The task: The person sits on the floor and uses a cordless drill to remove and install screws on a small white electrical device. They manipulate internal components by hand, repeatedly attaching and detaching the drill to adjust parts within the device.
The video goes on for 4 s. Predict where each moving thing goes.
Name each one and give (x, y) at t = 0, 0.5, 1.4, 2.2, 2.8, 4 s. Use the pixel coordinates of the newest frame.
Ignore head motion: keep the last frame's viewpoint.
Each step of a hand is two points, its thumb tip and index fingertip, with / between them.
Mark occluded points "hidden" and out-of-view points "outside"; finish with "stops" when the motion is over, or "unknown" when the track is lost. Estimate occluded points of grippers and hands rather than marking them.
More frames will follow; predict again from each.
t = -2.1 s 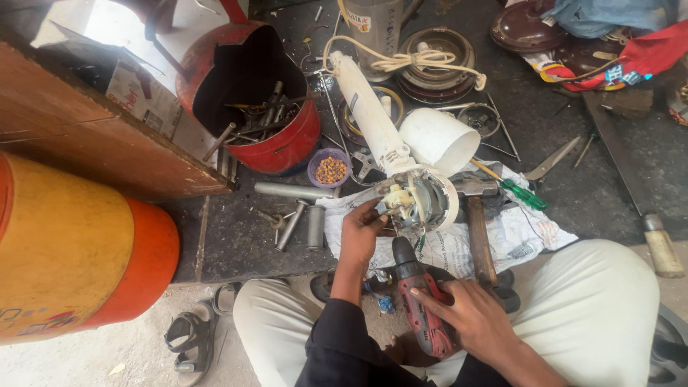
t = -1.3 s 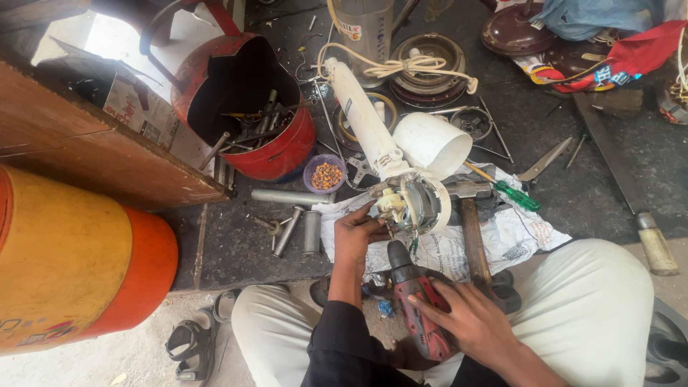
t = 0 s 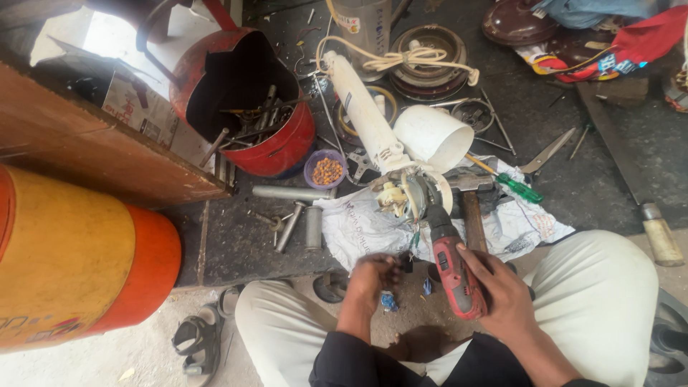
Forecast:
red and black cordless drill: (454, 271) (459, 277) (472, 278) (482, 281) (491, 252) (492, 292)
white fan motor with arm and cord: (386, 154) (386, 154) (386, 154) (386, 154) (386, 154) (400, 151)
small black capacitor: (403, 261) (403, 269) (384, 263) (396, 231) (392, 225) (400, 202)
left hand: (390, 259)/(396, 260) (412, 254)/(421, 274) (399, 257)/(393, 259) (383, 225)/(399, 230) (380, 220)/(391, 231) (398, 210)/(400, 204)
right hand: (462, 288)/(462, 246) (467, 294)/(467, 250) (478, 299)/(480, 252) (485, 299)/(500, 266) (485, 273)/(500, 248) (491, 308)/(509, 281)

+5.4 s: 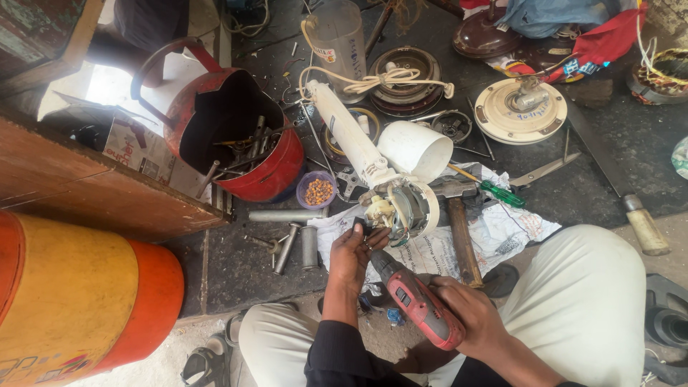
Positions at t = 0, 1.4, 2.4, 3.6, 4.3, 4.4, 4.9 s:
red and black cordless drill: (419, 303) (420, 302) (440, 302) (474, 185) stops
white fan motor with arm and cord: hidden (371, 173) (363, 173) (359, 159) (349, 191) (352, 207) (355, 216)
small black capacitor: hidden (358, 231) (343, 241) (346, 209) (329, 229) (335, 243) (347, 255)
right hand: (427, 314)/(432, 293) (426, 316)/(427, 291) (438, 318)/(448, 292) (397, 200)/(415, 183) (407, 254)/(398, 240) (408, 268)/(395, 258) (414, 272)/(403, 259)

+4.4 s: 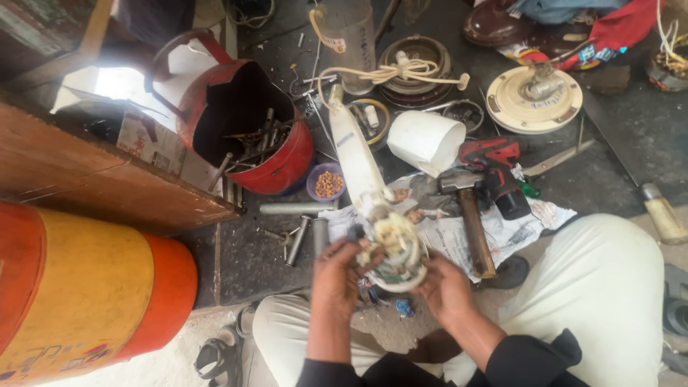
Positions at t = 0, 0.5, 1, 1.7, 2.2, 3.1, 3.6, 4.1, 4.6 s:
white fan motor with arm and cord: (371, 196) (373, 205) (373, 209) (374, 211) (374, 212) (372, 216) stops
small black capacitor: (356, 232) (366, 244) (367, 255) (367, 264) (369, 266) (369, 271) (374, 273) stops
left hand: (362, 243)/(360, 235) (374, 254)/(367, 248) (376, 262)/(369, 255) (379, 265)/(369, 263) (383, 269)/(375, 267) (380, 281)/(372, 269) (392, 279)/(377, 269) stops
right hand: (428, 258)/(414, 248) (433, 262)/(421, 249) (433, 271)/(426, 253) (389, 290)/(391, 269) (420, 279)/(414, 268) (433, 274)/(428, 270) (420, 273)/(419, 269) (415, 276)/(415, 259) (412, 274)/(409, 259)

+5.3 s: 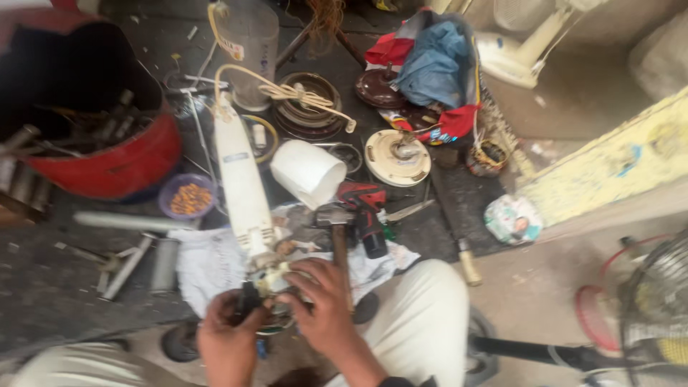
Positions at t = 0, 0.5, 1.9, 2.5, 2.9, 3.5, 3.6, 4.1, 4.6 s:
small black capacitor: (248, 298) (252, 298) (248, 301) (251, 301) (251, 300) (245, 299) (245, 299) (249, 290) (250, 283)
left hand: (263, 305)/(248, 295) (270, 303)/(256, 295) (266, 303)/(248, 294) (266, 306)/(248, 295) (266, 305)/(248, 293) (263, 302)/(244, 291) (264, 300)/(244, 290) (268, 281)/(249, 270) (267, 290)/(250, 280)
right hand: (286, 298)/(289, 279) (284, 303)/(290, 274) (278, 300)/(287, 277) (282, 298)/(293, 284) (282, 298)/(291, 284) (280, 296)/(293, 272) (283, 296)/(296, 272) (286, 288)/(299, 264) (283, 289)/(296, 264)

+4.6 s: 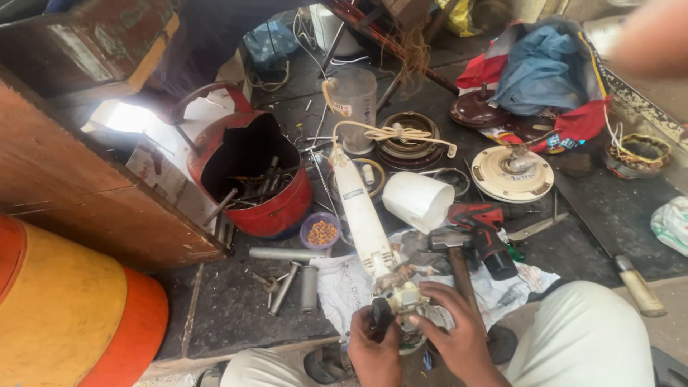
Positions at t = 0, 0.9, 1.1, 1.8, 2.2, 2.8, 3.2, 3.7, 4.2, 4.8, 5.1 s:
small black capacitor: (381, 314) (382, 305) (383, 302) (365, 304) (366, 307) (373, 317) (374, 315) (383, 318) (383, 319) (384, 321) (386, 324)
left hand: (397, 321)/(381, 311) (401, 315)/(380, 303) (400, 309)/(379, 292) (363, 311)/(373, 315) (362, 315)/(371, 318) (369, 324)/(371, 321) (371, 323)/(375, 318) (386, 329)/(383, 317) (387, 331)/(382, 319) (387, 334)/(379, 320) (389, 338)/(380, 323)
right hand: (415, 318)/(423, 292) (415, 314)/(424, 286) (413, 309)/(420, 277) (399, 343)/(404, 335) (382, 347)/(384, 331) (383, 348)/(386, 330) (396, 341)/(398, 335) (399, 337)/(400, 335) (402, 336)/(403, 335) (402, 338)/(399, 329) (403, 339)/(402, 334)

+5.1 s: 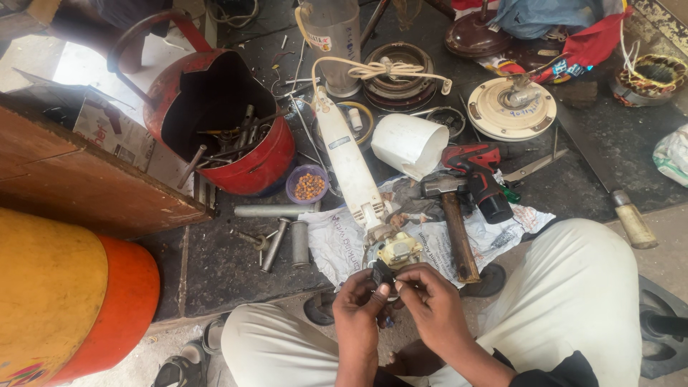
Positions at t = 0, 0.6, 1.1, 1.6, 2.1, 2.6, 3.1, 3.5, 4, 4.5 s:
red and black cordless drill: (478, 174) (478, 174) (478, 174) (478, 174) (478, 174) (478, 174) (478, 174) (477, 170) (570, 178) (459, 339)
small black capacitor: (383, 273) (384, 267) (384, 262) stops
left hand: (386, 286)/(377, 272) (386, 282)/(373, 259) (385, 277)/(373, 253) (386, 277)/(380, 242) stops
right hand: (400, 286)/(400, 282) (401, 280)/(403, 268) (402, 278)/(404, 267) (401, 277)/(400, 264) (402, 274)/(403, 265) (404, 274)/(408, 265) (440, 241)/(456, 227) (456, 194)/(485, 165) (535, 222)/(548, 176) (505, 358)/(490, 330)

